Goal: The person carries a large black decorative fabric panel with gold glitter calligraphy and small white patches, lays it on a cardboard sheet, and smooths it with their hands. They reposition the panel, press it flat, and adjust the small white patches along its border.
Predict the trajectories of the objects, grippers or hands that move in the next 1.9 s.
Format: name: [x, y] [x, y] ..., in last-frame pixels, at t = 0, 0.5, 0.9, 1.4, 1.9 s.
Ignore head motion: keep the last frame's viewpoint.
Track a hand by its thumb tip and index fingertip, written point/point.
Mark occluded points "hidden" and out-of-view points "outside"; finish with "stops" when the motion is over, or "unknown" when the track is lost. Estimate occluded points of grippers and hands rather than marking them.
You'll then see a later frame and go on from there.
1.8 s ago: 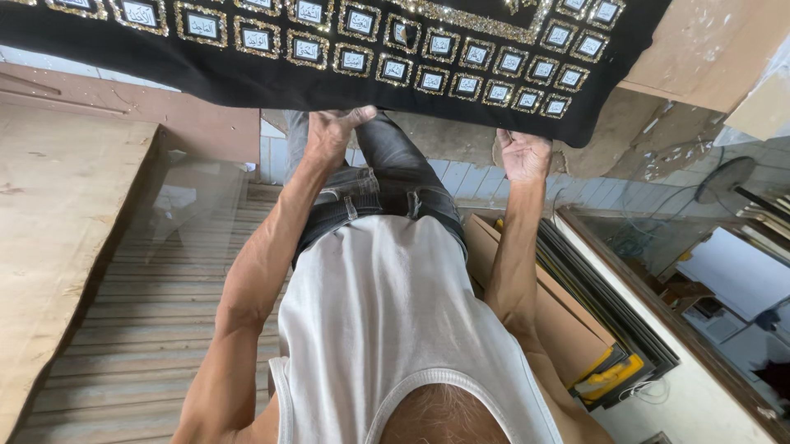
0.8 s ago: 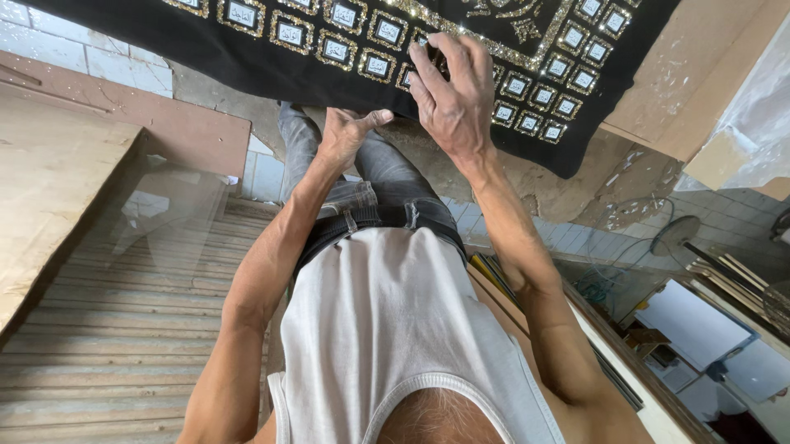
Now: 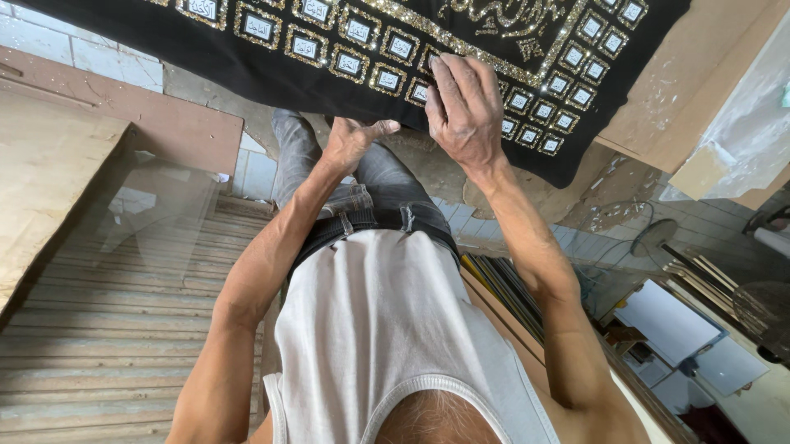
black fabric panel with gold calligraphy: [395, 47] [388, 50] [382, 50] [377, 51] [372, 53]
left hand: [396, 127]/[388, 105] [375, 134]/[363, 116] [348, 133]/[343, 130] [353, 129]/[349, 116] [355, 125]/[350, 110]
right hand: [431, 87]/[435, 60] [424, 102]/[433, 68] [421, 109]/[427, 70] [417, 117]/[430, 78] [393, 126]/[433, 78]

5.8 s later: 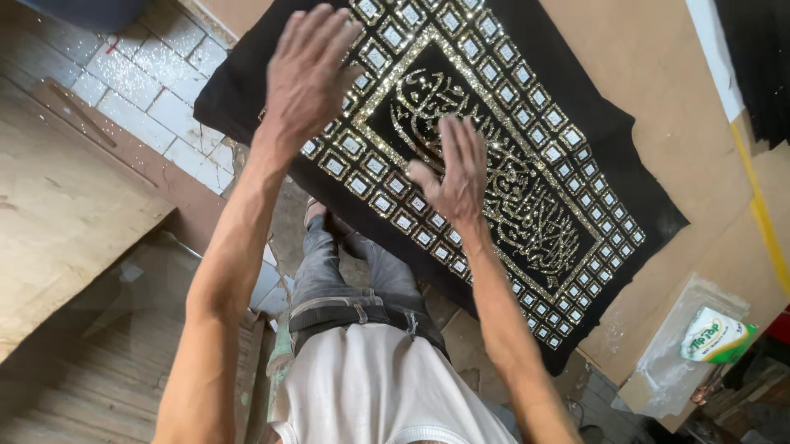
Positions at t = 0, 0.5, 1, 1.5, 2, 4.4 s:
black fabric panel with gold calligraphy: [463, 166] [448, 163] [465, 166] [442, 181] [449, 180] [461, 186]
left hand: [363, 61]/[354, 15] outside outside [508, 196]/[535, 165] [507, 178]/[524, 141] [587, 205]/[596, 202]
right hand: [410, 159]/[445, 111] [488, 9]/outside [480, 44]/[481, 11] [603, 253]/[620, 260] [658, 232]/[651, 242] [529, 230]/[550, 209]

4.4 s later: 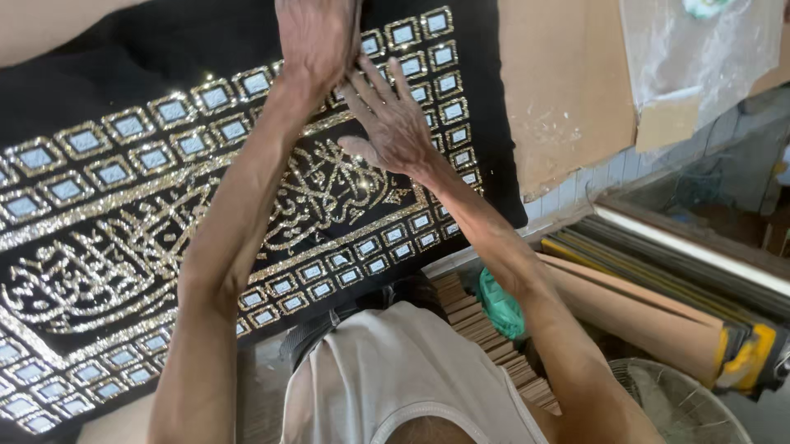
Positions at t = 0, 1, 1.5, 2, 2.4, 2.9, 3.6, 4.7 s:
black fabric panel with gold calligraphy: [222, 222] [231, 207] [204, 205] [208, 201] [220, 196] [222, 202] [207, 210] [269, 174]
left hand: [365, 21]/outside [445, 186]/[455, 110] [412, 231]/[441, 185] [412, 257]/[455, 195] [406, 256]/[437, 218] [406, 285]/[425, 227] [373, 257]/[387, 227] [418, 259]/[454, 217]
right hand: [344, 141]/[345, 79] [507, 213]/[493, 214] [506, 211]/[494, 210] [478, 227]/[477, 221] [478, 218]/[468, 202] [485, 216]/[471, 199] [498, 209]/[488, 193] [481, 211]/[460, 186]

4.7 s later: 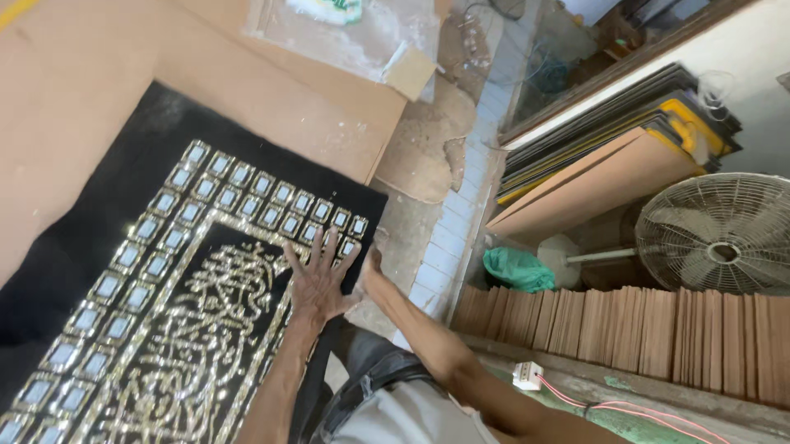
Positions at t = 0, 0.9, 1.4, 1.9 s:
black fabric panel with gold calligraphy: [197, 345] [168, 414] [170, 417] [164, 411]
left hand: [364, 295]/[357, 245] [331, 217]/[297, 184] [313, 197]/[298, 173] [278, 192]/[228, 174]
right hand: [373, 224]/[345, 224] [297, 171]/[312, 173] [309, 165]/[312, 166] [231, 135]/[250, 132]

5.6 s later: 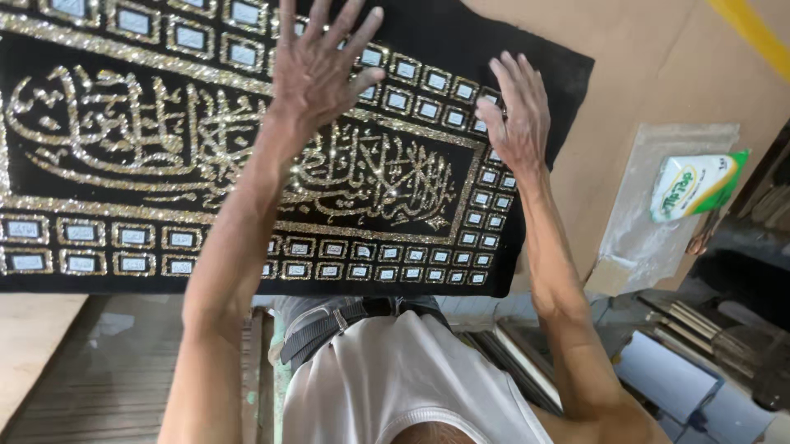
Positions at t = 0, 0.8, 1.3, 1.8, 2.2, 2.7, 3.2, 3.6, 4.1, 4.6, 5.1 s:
black fabric panel with gold calligraphy: [259, 154] [306, 170] [306, 170] [306, 170] [306, 170] [430, 175] [436, 170] [422, 162] [327, 173] [320, 189] [309, 188]
left hand: [384, 66]/[376, 7] [423, 123]/[428, 60] [437, 121]/[425, 58] [441, 202]/[434, 157] [420, 270]/[438, 222] [430, 280]/[457, 270] [428, 274]/[450, 269] [429, 269]/[451, 268] [439, 277]/[462, 275] [434, 292]/[462, 281] [373, 296]/[410, 265]
right hand: [486, 94]/[501, 56] [477, 109]/[502, 69] [485, 139]/[525, 110] [443, 201]/[474, 174] [439, 234]/[466, 208] [489, 279]/[478, 255] [491, 273]/[478, 251] [464, 269]/[448, 241] [462, 280]/[459, 256] [473, 272]/[467, 252] [452, 268]/[449, 245]

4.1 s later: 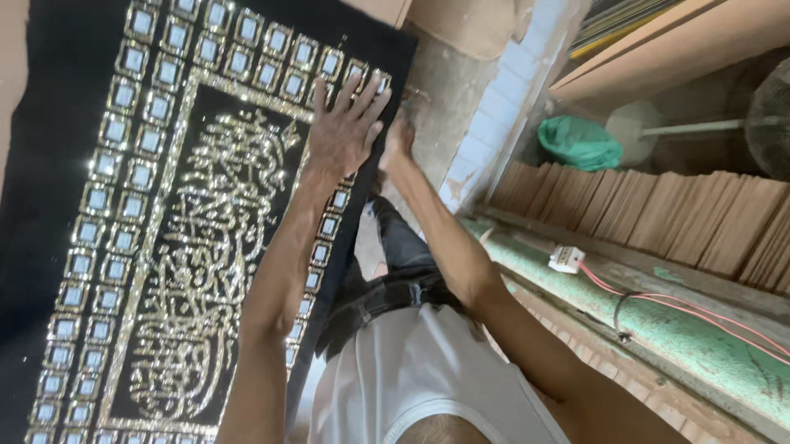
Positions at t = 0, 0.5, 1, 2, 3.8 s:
black fabric panel with gold calligraphy: [197, 253] [200, 269] [196, 279] [194, 302] [194, 265]
left hand: [383, 121]/[391, 87] [386, 139]/[385, 99] [373, 207]/[357, 155] [339, 222]/[328, 187] [449, 155]/[424, 90]
right hand: [401, 86]/[377, 80] [386, 73]/[363, 75] [369, 105]/[340, 104] [368, 104]/[341, 108] [345, 166]/[329, 168]

